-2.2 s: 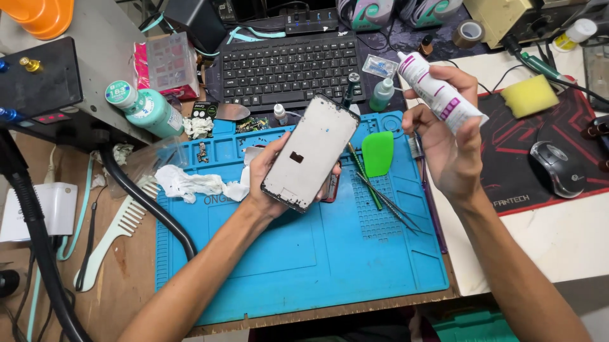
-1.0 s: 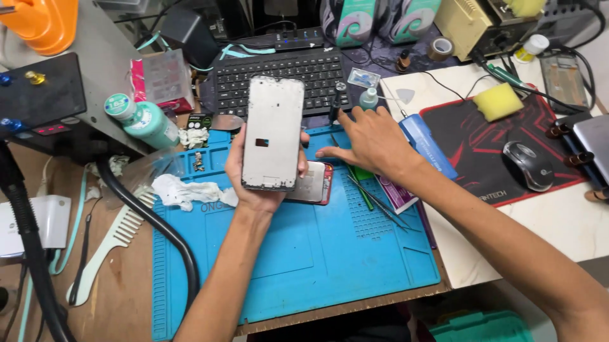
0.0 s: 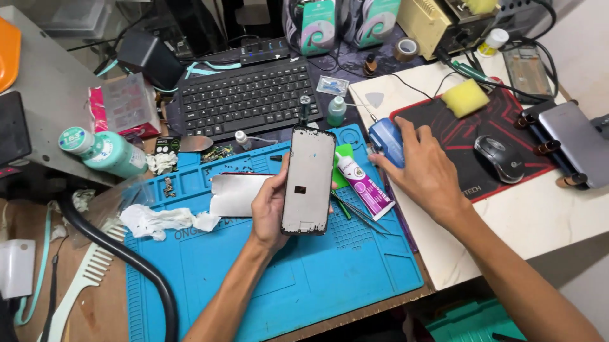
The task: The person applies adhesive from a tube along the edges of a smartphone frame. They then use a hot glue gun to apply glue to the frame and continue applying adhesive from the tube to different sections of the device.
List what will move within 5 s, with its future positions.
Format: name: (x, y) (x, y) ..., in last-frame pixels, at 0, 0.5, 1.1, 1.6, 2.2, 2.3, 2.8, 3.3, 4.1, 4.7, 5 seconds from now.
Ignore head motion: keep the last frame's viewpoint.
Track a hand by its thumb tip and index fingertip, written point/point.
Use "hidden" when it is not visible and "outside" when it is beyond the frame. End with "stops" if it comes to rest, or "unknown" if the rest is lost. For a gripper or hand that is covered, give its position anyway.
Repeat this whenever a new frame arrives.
smartphone frame with silver plate: (308, 181) (289, 171) (257, 159) (268, 162) (275, 165) stops
blue electric glue tool with metal rod: (390, 144) (419, 137) (344, 134) (360, 155) (356, 160) stops
left hand: (284, 167)/(313, 149) (263, 157)/(307, 150) (227, 148)/(276, 143) (241, 149)/(286, 145) (249, 153)/(290, 147) (250, 153)/(288, 145) (249, 152)/(293, 147) (251, 152)/(287, 144) (250, 153)/(289, 146) (253, 153)/(294, 148) (253, 153)/(297, 152)
right hand: (375, 156)/(401, 117) (410, 123)/(408, 115) (332, 134)/(328, 114) (340, 170)/(344, 140) (339, 177)/(341, 145) stops

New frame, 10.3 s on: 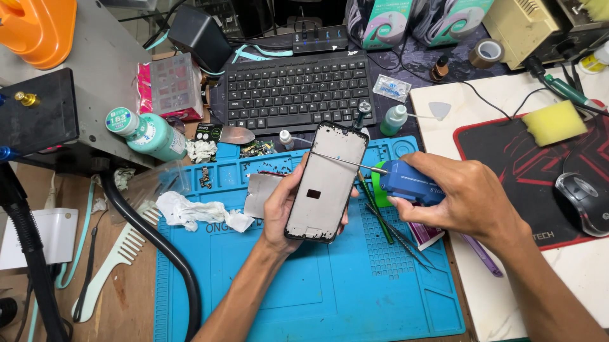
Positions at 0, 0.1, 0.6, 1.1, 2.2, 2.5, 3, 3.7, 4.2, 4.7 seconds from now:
blue electric glue tool with metal rod: (417, 185) (417, 185) (419, 182) (419, 181) (419, 183) (419, 183) (420, 182) (420, 182) (471, 149) (494, 178)
left hand: (302, 166)/(346, 164) (302, 166)/(348, 165) (302, 165)/(349, 165) (303, 166)/(347, 164) (304, 167)/(337, 159) (304, 167)/(343, 161) (304, 168)/(340, 160) (305, 167)/(335, 158) (302, 170)/(349, 166) (303, 169)/(350, 162)
right hand: (397, 198)/(405, 167) (397, 199)/(404, 167) (398, 195)/(408, 165) (399, 195)/(408, 164) (400, 195)/(408, 166) (400, 196)/(408, 166) (401, 194)/(409, 165) (401, 194)/(410, 166) (441, 161)/(465, 131) (467, 177)/(495, 150)

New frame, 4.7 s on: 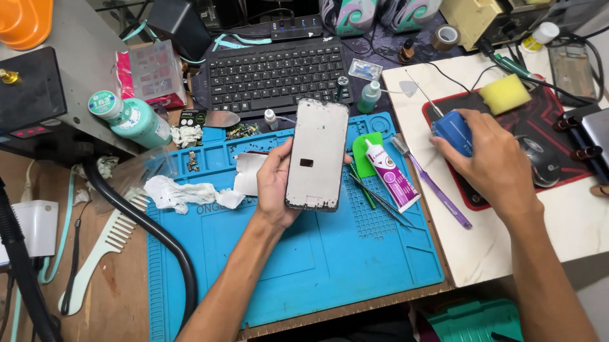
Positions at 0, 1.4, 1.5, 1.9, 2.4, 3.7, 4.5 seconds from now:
smartphone frame with silver plate: (317, 155) (318, 158) (309, 162) (267, 162) (264, 165) (329, 162) (328, 156)
white and purple adhesive tube: (392, 177) (403, 139) (398, 138) (364, 83) (330, 87) (380, 134) (338, 171)
blue electric glue tool with metal rod: (459, 139) (474, 158) stops
left hand: (291, 138)/(333, 131) (242, 135)/(297, 134) (236, 136)/(290, 135) (201, 142)/(249, 133) (198, 145)/(243, 136) (276, 132)/(329, 136) (284, 132)/(336, 141)
right hand: (436, 141)/(458, 116) (401, 143)/(388, 130) (401, 137)/(387, 125) (362, 101)/(364, 71) (339, 95)/(341, 58) (373, 145)/(351, 112) (332, 178)/(325, 158)

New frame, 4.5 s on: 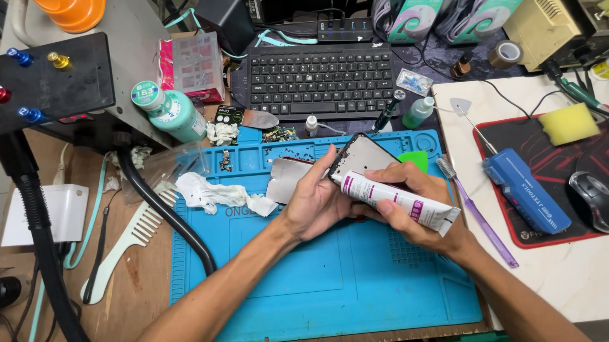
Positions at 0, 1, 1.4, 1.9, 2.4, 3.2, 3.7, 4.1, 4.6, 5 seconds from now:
right hand: (381, 203)/(373, 178) (381, 200)/(372, 176) (381, 199)/(371, 176) (383, 195)/(372, 174) (384, 192)/(376, 172) (385, 190)/(379, 171) (385, 192)/(379, 173) stops

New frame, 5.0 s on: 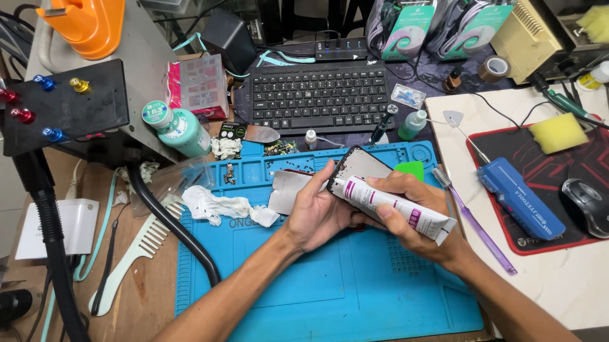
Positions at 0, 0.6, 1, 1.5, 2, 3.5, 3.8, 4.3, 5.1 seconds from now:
right hand: (380, 204)/(373, 185) (379, 207)/(372, 186) (377, 210)/(370, 190) (371, 212)/(365, 193) (375, 207)/(368, 186) (375, 203)/(370, 185) (379, 201)/(376, 182) (380, 198)/(377, 181) (386, 196)/(382, 177)

